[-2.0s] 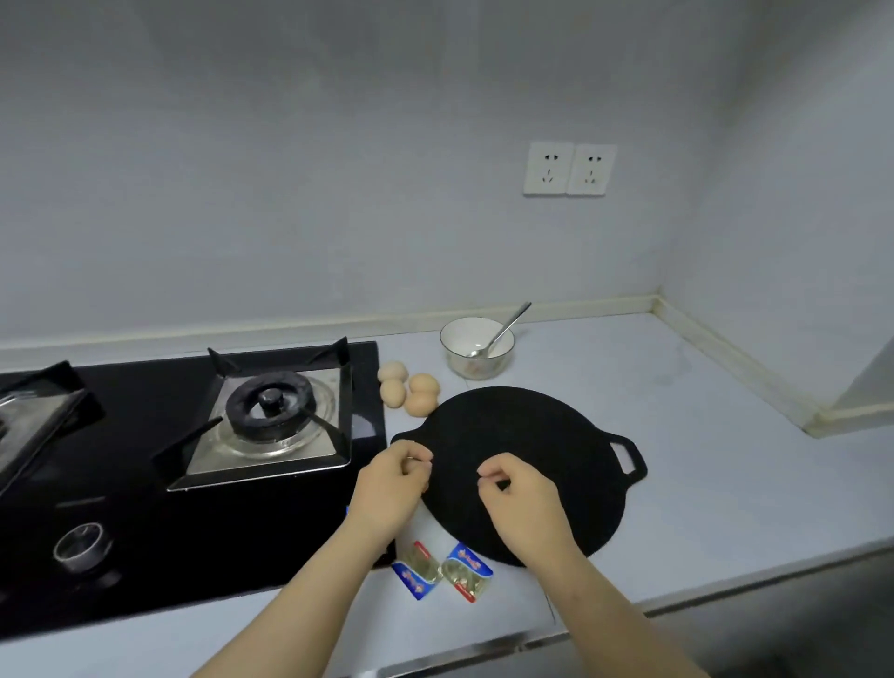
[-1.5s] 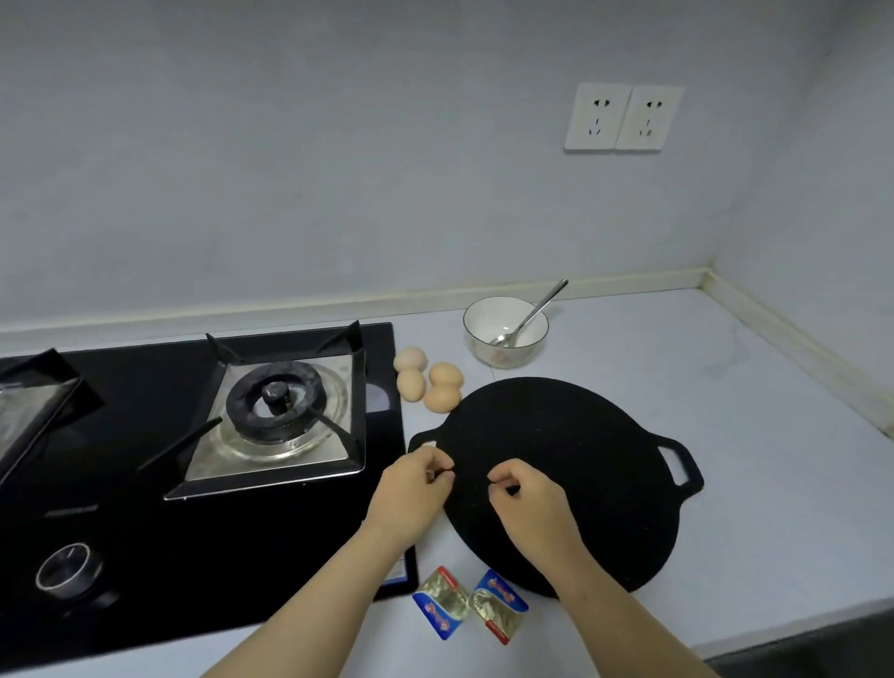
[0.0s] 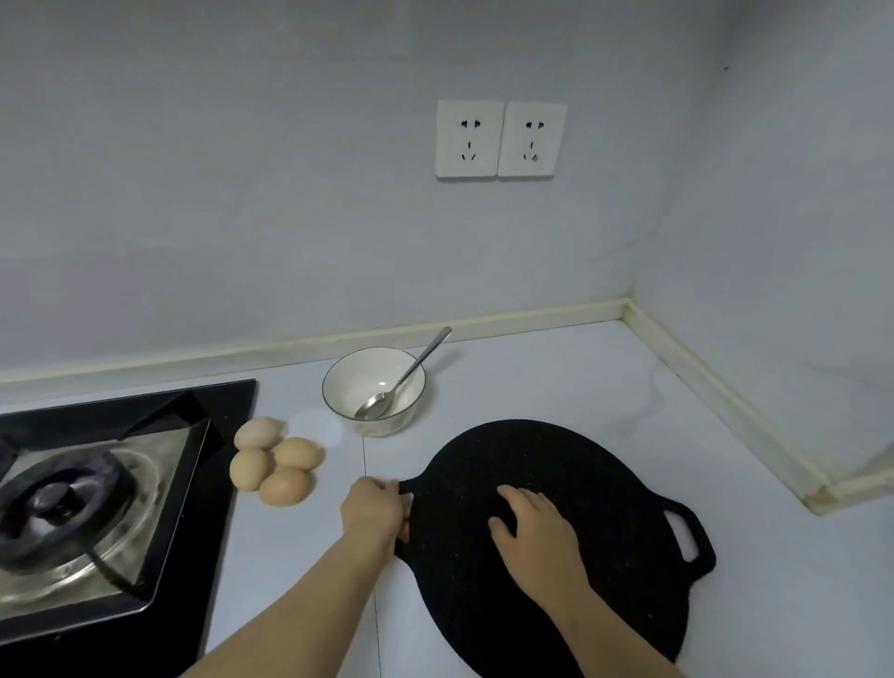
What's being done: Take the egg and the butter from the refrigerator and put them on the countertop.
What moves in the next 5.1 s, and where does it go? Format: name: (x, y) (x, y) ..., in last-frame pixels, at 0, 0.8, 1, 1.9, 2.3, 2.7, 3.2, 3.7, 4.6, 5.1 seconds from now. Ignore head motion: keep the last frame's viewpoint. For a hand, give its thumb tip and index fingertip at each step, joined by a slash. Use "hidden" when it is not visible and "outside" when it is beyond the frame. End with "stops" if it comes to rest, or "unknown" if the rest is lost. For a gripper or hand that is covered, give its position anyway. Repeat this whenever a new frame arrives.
black round griddle pan: (549, 545) (565, 421) (561, 413) (562, 401) stops
gold and blue butter pack: outside outside outside outside outside outside outside (256, 670) (324, 572) (315, 547)
gold and blue butter pack: outside outside outside outside outside outside outside outside (394, 544) (376, 527)
left hand: (386, 483)/(398, 500) (451, 451)/(456, 443) (444, 445)/(455, 439) (455, 428)/(457, 424) (358, 475)/(363, 470) (247, 603)/(257, 584) outside outside/(255, 629) (335, 596)/(330, 514) (343, 539)/(331, 491)
right hand: (490, 509)/(497, 473) (502, 476)/(496, 439) (495, 460)/(484, 427) (477, 448)/(468, 420) (390, 507)/(383, 475) (297, 622)/(290, 585) outside (309, 670)/(312, 670) (409, 525)/(421, 526) (356, 501)/(368, 475)

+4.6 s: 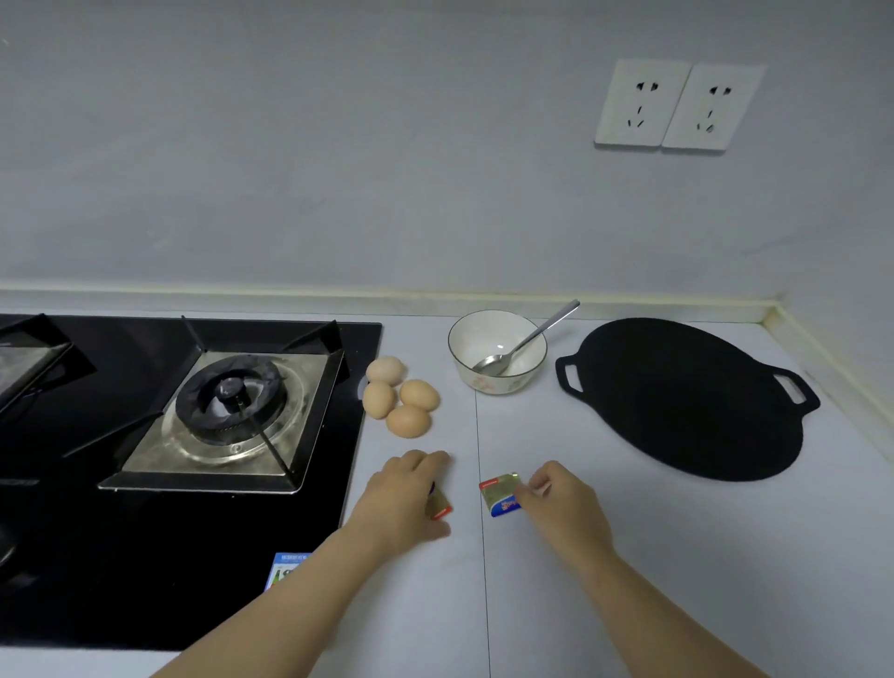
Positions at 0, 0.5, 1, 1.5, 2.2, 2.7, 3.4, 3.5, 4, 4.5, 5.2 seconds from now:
gold and blue butter pack: (436, 502) (430, 479) (429, 488) stops
gold and blue butter pack: (503, 493) (488, 477) (484, 485) stops
pale egg: (386, 370) (386, 370) (386, 370) (388, 368) (391, 364) (389, 363) (394, 367) (394, 368) (400, 377) (397, 377) (398, 344)
light brown egg: (379, 398) (379, 398) (379, 398) hidden hidden (390, 396) (396, 404) (397, 406) (407, 419) (402, 420) (401, 381)
brown egg: (419, 394) (419, 394) (419, 394) (419, 394) (411, 391) (411, 390) (420, 389) (420, 389) (434, 390) (434, 386) (429, 345)
brown egg: (408, 421) (408, 421) (408, 421) (408, 421) (404, 417) (403, 414) (411, 414) (411, 416) (423, 419) (423, 415) (415, 367)
left hand: (447, 524)/(446, 453) (462, 476)/(449, 433) (478, 367)/(460, 359) (393, 372)/(398, 355) (393, 431)/(408, 361) (391, 422)/(410, 367) (393, 424)/(417, 374) (393, 425)/(417, 374) (399, 440)/(421, 383) (393, 434)/(418, 379) (396, 390)/(412, 332)
right hand: (520, 479)/(529, 483) (473, 446)/(483, 427) (503, 364)/(499, 370) (459, 383)/(463, 386) (394, 436)/(395, 373) (399, 427)/(392, 376) (411, 428)/(403, 381) (411, 428)/(402, 384) (423, 430)/(413, 389) (427, 423)/(410, 384) (414, 378)/(407, 339)

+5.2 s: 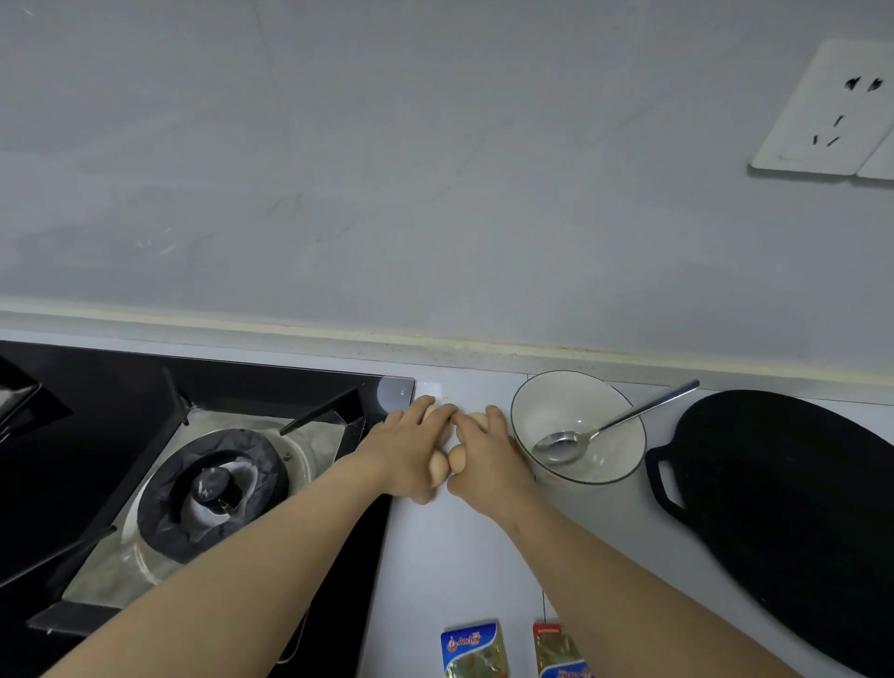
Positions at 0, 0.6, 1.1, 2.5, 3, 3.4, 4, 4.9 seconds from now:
light brown egg: (437, 467) (435, 467) (430, 487) (408, 515) (408, 515) (407, 524) (424, 491) (414, 468)
brown egg: (476, 422) (477, 441) (475, 444) (460, 429) (464, 411) (459, 417) stops
brown egg: (458, 459) (470, 483) (465, 499) (457, 522) (457, 522) (440, 540) (452, 498) (459, 467)
left hand: (430, 484)/(453, 400) (424, 492)/(432, 428) (426, 504)/(434, 465) (428, 428)/(437, 390) (444, 420)/(441, 372) (425, 503)/(434, 454) (419, 490)/(438, 457) (467, 585)/(479, 526)
right hand: (455, 471)/(448, 411) (480, 485)/(466, 439) (463, 508)/(452, 468) (450, 435)/(460, 394) (454, 422)/(474, 377) (434, 492)/(449, 452) (452, 516)/(439, 468) (522, 567)/(506, 507)

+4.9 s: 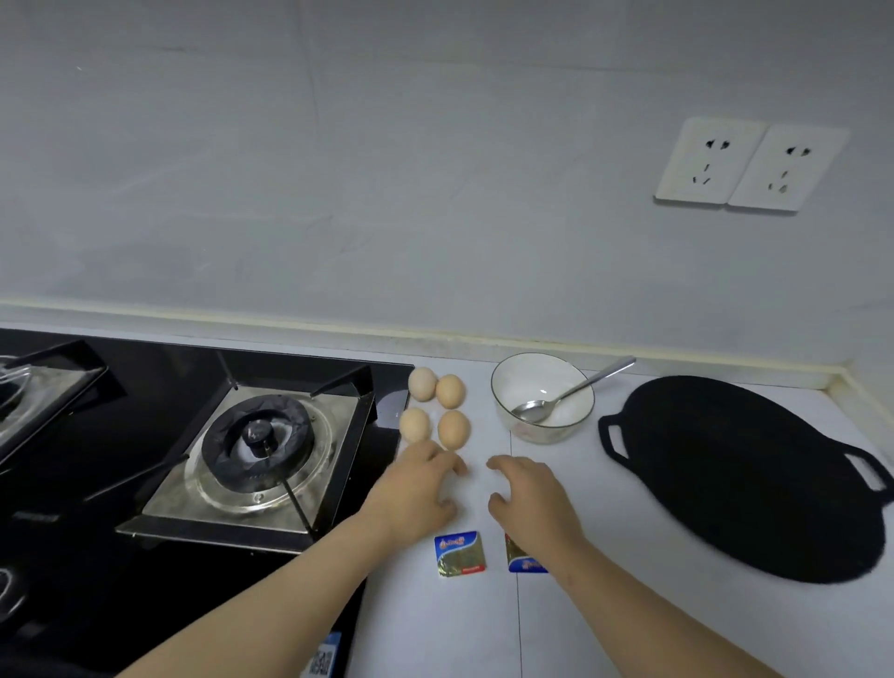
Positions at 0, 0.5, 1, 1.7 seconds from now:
gold and blue butter pack: (460, 554) (461, 552) (423, 502) (413, 497)
gold and blue butter pack: (524, 558) (512, 545) (458, 519) (446, 498)
left hand: (454, 498)/(465, 460) (467, 562)/(476, 509) (435, 504)/(418, 464) (412, 517)/(411, 470)
right hand: (496, 485)/(485, 447) (507, 560)/(501, 512) (439, 507)/(460, 473) (436, 519)/(446, 493)

